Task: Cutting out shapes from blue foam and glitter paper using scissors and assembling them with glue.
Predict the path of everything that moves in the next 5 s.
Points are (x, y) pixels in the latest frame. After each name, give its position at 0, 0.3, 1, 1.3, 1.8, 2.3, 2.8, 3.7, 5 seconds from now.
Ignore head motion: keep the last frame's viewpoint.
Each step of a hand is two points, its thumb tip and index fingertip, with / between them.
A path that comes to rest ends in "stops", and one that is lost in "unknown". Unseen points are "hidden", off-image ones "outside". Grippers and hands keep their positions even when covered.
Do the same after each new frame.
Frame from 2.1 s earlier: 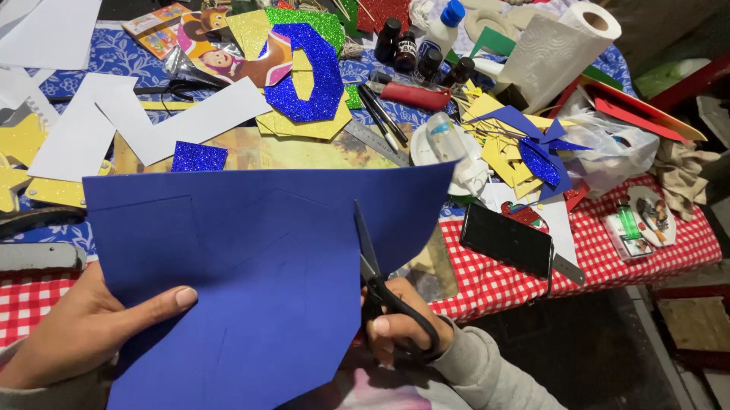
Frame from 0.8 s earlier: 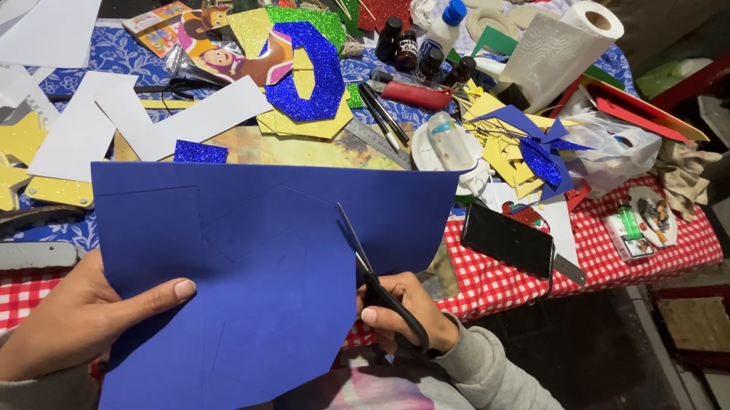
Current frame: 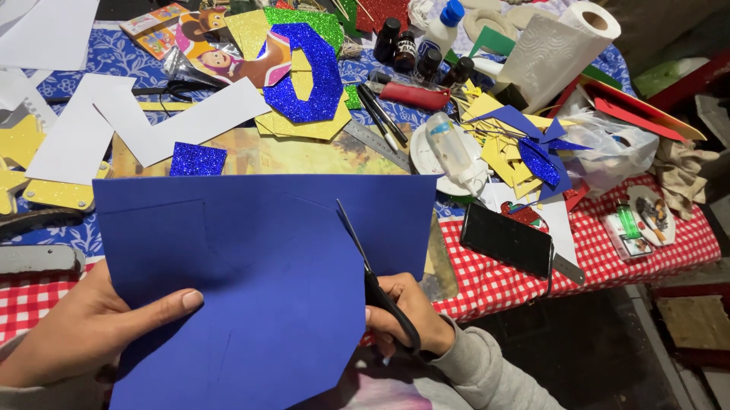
black-handled scissors: (373, 282) (372, 283) (385, 277) (375, 284) (389, 271) (391, 242) (380, 219) (378, 223) (387, 228)
blue foam sheet with traced outlines: (249, 282) (246, 284) (249, 224) (225, 203) (221, 189) (231, 175) (234, 160) (230, 162) (239, 174)
left hand: (197, 299)/(205, 260) (196, 299)/(204, 261) (207, 392)/(196, 352) (255, 293)/(245, 273) (247, 288)/(240, 268) (254, 270)/(248, 268) (252, 245)/(247, 236) (253, 248)/(246, 235) (258, 264)/(250, 250)
right hand: (358, 311)/(347, 311) (354, 311)/(347, 313) (355, 284)/(351, 296) (357, 318)/(354, 317) (373, 303)/(372, 303) (391, 278)/(374, 286) (376, 249)/(366, 257) (360, 248)/(369, 261) (369, 255)/(369, 264)

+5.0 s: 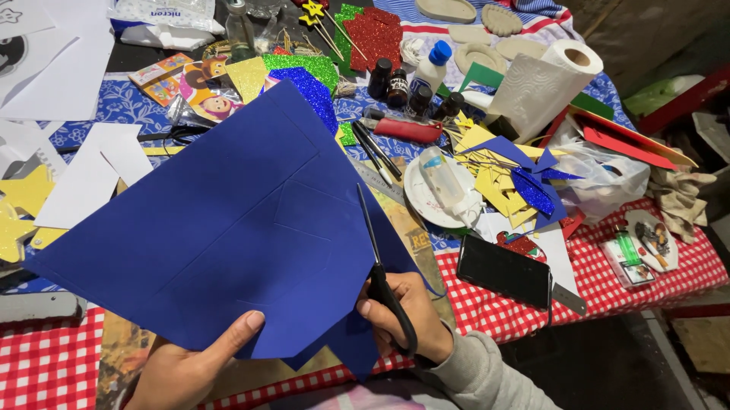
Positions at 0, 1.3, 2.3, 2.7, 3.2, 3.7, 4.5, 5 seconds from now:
black-handled scissors: (380, 274) (406, 279) (400, 286) (397, 280) stops
blue foam sheet with traced outlines: (234, 228) (237, 205) (251, 220) (250, 219) (250, 219) (250, 221) (265, 234) (271, 240)
left hand: (252, 317)/(246, 301) (212, 276)/(193, 218) (222, 281)/(205, 220) (222, 281)/(205, 221) (222, 282)/(213, 233) (221, 282)/(206, 224) (235, 294)/(233, 246) (238, 296)/(233, 248)
right hand: (362, 303)/(364, 311) (406, 322)/(401, 317) (400, 330)/(393, 325) (395, 323)/(391, 320) (393, 321)/(390, 319) (382, 314)/(388, 317) (382, 310)/(378, 312) (382, 309)/(385, 313)

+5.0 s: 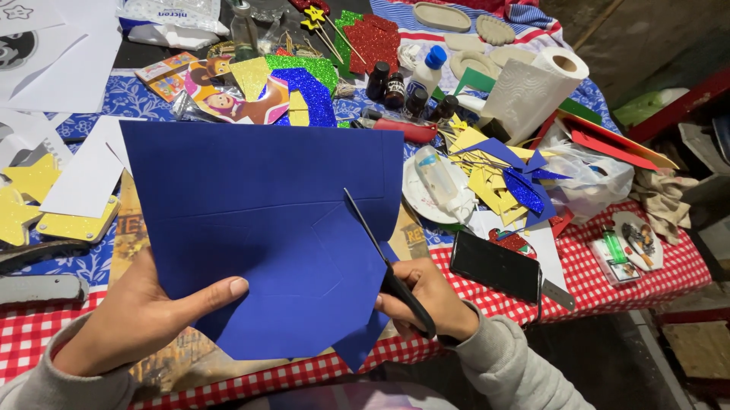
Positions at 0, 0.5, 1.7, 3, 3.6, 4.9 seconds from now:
black-handled scissors: (390, 273) (392, 273) (374, 276) (385, 273) (383, 283) (464, 196)
blue foam sheet with traced outlines: (270, 231) (277, 238) (287, 211) (285, 207) (280, 215) (297, 232)
left hand: (238, 284)/(234, 239) (244, 295)/(242, 248) (282, 289)/(276, 272) (268, 293)/(268, 277) (261, 292)/(258, 276) (272, 257)/(271, 230)
right hand: (377, 300)/(379, 306) (378, 299)/(374, 305) (359, 306)/(357, 305) (383, 314)/(367, 310) (386, 325)/(368, 322) (419, 200)/(442, 182)

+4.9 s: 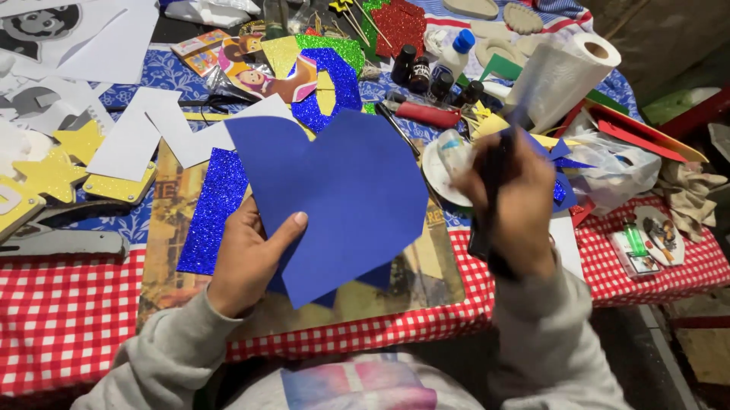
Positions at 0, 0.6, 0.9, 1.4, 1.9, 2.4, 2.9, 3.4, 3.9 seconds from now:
black-handled scissors: (497, 171) (398, 319) (380, 307) (376, 302) stops
blue foam sheet with traced outlines: (331, 199) (336, 173) (340, 180) (339, 181) (338, 182) (335, 181) (344, 192) (353, 202) (358, 213)
left hand: (307, 220)/(306, 196) (314, 220)/(302, 175) (319, 226)/(310, 180) (320, 227)/(311, 185) (319, 229)/(311, 185) (319, 229)/(310, 188) (326, 238)/(321, 197) (332, 250)/(327, 211) (339, 260)/(335, 224)
right hand: (452, 173)/(476, 156) (407, 355)/(382, 332) (382, 343)/(366, 330) (384, 337)/(362, 327) (380, 335)/(359, 328) (373, 333)/(362, 326) (361, 328)/(365, 332) (364, 330)/(365, 332) (359, 325)/(359, 330)

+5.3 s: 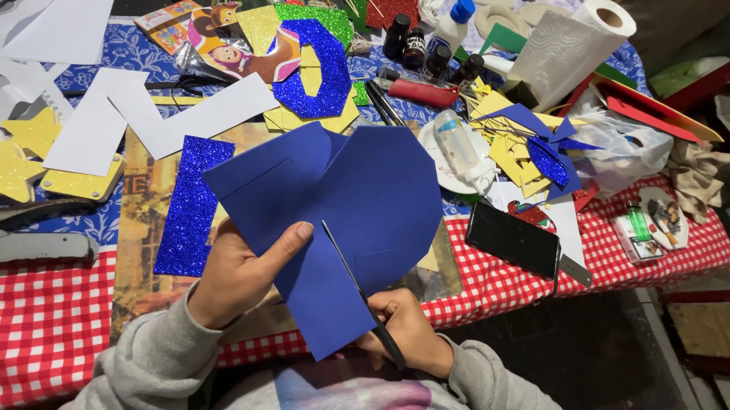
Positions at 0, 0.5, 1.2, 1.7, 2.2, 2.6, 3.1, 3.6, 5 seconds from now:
black-handled scissors: (366, 298) (373, 305) (359, 286) (358, 284) (359, 279) (360, 278) (361, 275) (361, 281) (366, 243)
blue foam sheet with traced outlines: (331, 225) (318, 229) (326, 250) (324, 259) (326, 267) (327, 272) (328, 283) (314, 277) (225, 310)
left hand: (303, 232)/(310, 224) (305, 233)/(306, 213) (320, 246)/(322, 230) (327, 256)/(328, 240) (333, 262)/(334, 251) (335, 269)/(338, 258) (339, 273)/(341, 265) (307, 234)/(312, 212) (273, 265)/(303, 234)
right hand: (353, 334)/(348, 328) (368, 342)/(358, 331) (333, 317)/(328, 301) (334, 315)/(328, 301) (337, 303)/(334, 305) (339, 301)/(335, 302) (340, 299)/(337, 301) (350, 314)/(342, 308) (395, 285)/(381, 273)

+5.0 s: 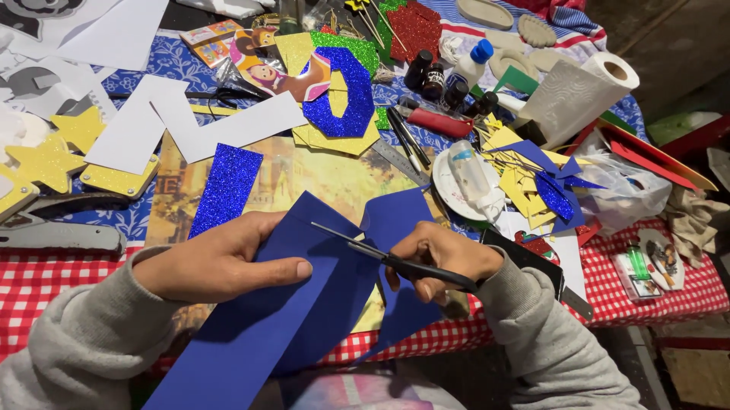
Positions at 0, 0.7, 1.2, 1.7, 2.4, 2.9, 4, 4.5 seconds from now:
black-handled scissors: (391, 260) (387, 260) (384, 258) (380, 258) (371, 258) (369, 260) (421, 244) (386, 286)
blue foam sheet with traced outlines: (260, 313) (261, 312) (260, 312) (261, 312) (268, 319) (271, 323) (289, 244) (252, 250)
left hand: (308, 273)/(334, 246) (313, 269)/(339, 242) (313, 268)/(337, 245) (316, 271)/(337, 252) (320, 280)/(323, 270) (323, 282)/(334, 269) (322, 267)/(326, 261) (303, 250)/(303, 242)
right hand: (421, 300)/(402, 290) (412, 304)/(398, 288) (408, 302)/(400, 290) (400, 302)/(393, 290) (389, 304)/(390, 290) (384, 308)/(386, 291) (377, 281)/(380, 255) (403, 325)/(358, 308)

